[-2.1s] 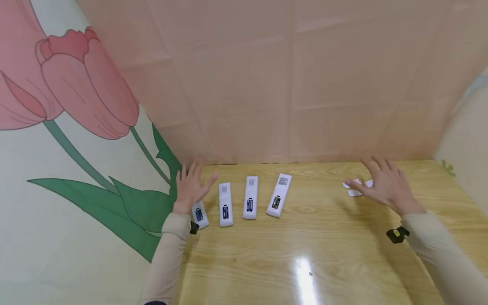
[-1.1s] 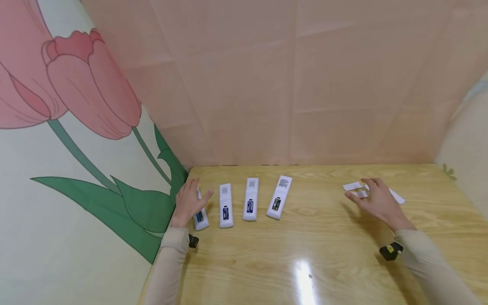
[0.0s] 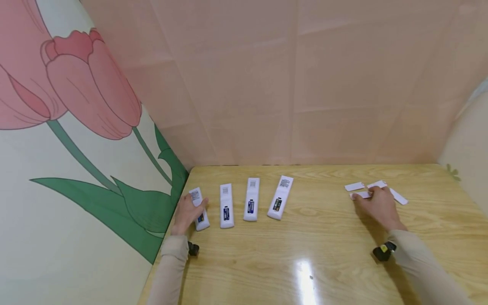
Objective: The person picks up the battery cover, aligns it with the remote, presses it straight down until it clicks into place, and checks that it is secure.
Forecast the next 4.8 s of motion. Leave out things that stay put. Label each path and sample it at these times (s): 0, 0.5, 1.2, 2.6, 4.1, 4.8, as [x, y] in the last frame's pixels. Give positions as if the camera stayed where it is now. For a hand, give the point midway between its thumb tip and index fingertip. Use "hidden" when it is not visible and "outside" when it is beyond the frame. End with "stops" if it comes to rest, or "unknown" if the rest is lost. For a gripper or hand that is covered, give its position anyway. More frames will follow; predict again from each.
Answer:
white remote control: [199, 208] [199, 208] [199, 208] [201, 206] [211, 202] [221, 201]
white battery cover: [360, 195] [359, 195] [359, 193] [351, 194] [344, 196] [338, 195]
left hand: [207, 197] [206, 205] [207, 205] [203, 200] [215, 195] [225, 193]
right hand: [371, 195] [370, 197] [368, 192] [363, 188] [357, 190] [352, 190]

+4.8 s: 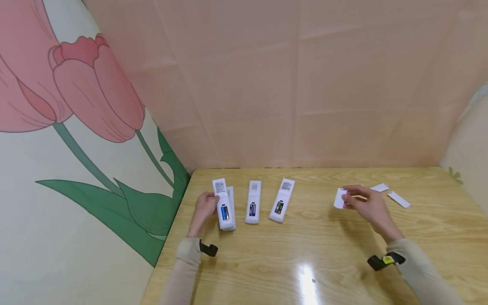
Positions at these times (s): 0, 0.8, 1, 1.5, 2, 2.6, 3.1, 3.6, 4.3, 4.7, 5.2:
white remote control: [223, 203] [233, 204] [236, 204] [240, 203] [246, 204] [252, 203] [262, 206] [266, 206] [274, 207] [276, 208] [279, 210]
white battery cover: [340, 198] [337, 198] [336, 198] [331, 200] [326, 202] [319, 202] [315, 203] [311, 204] [301, 209] [297, 212] [292, 216]
left hand: [226, 195] [236, 195] [239, 195] [244, 194] [249, 195] [256, 194] [266, 196] [271, 196] [278, 196] [281, 197] [285, 199]
right hand: [354, 192] [349, 192] [349, 193] [344, 193] [337, 195] [330, 195] [325, 195] [322, 197] [312, 201] [307, 205] [303, 209]

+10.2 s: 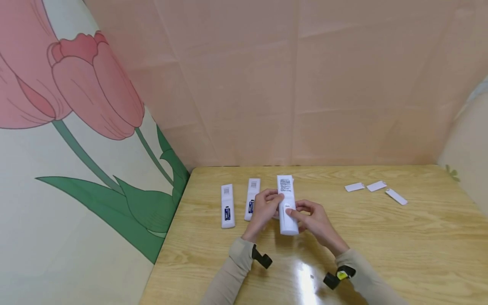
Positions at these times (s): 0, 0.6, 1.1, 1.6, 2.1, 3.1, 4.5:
white remote control: [287, 204] [287, 204] [287, 205] [286, 205] [282, 205] [268, 206] [245, 202]
white battery cover: [288, 216] [289, 216] [289, 216] [288, 216] [284, 217] [270, 219] [247, 214]
left hand: [292, 193] [293, 193] [292, 193] [292, 193] [287, 193] [271, 196] [247, 192]
right hand: [298, 208] [298, 208] [298, 208] [297, 208] [293, 209] [279, 212] [261, 216]

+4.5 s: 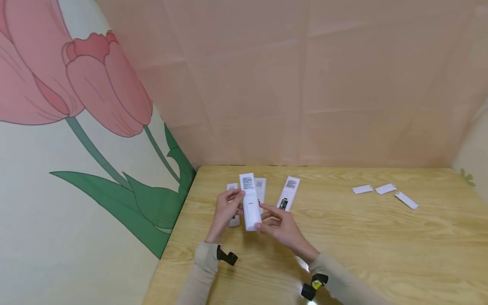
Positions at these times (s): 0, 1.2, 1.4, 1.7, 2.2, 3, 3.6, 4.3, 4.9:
white remote control: [250, 202] [236, 195] [235, 194] [231, 193] [221, 194] [213, 193] [208, 195] [207, 200] [207, 202]
white battery cover: [252, 213] [238, 207] [237, 205] [232, 205] [223, 206] [215, 204] [209, 206] [208, 211] [208, 212]
left hand: [252, 192] [239, 185] [238, 185] [234, 185] [224, 185] [215, 185] [211, 187] [211, 194] [211, 197]
right hand: [266, 216] [251, 208] [249, 206] [245, 207] [235, 207] [227, 206] [222, 209] [222, 213] [220, 216]

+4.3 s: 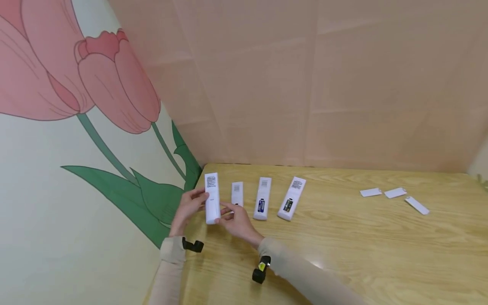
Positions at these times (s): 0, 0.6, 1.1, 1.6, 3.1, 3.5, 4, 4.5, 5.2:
white remote control: [212, 198] [212, 200] [211, 203] [210, 207] stops
white battery cover: [213, 208] [212, 210] [212, 213] [211, 216] stops
left hand: [216, 192] [216, 195] [215, 199] [214, 202] [214, 207] [214, 208] [215, 203] [219, 198] [229, 197]
right hand: [226, 212] [225, 214] [224, 216] [222, 219] [222, 224] [223, 224] [220, 216] [229, 211] [250, 205]

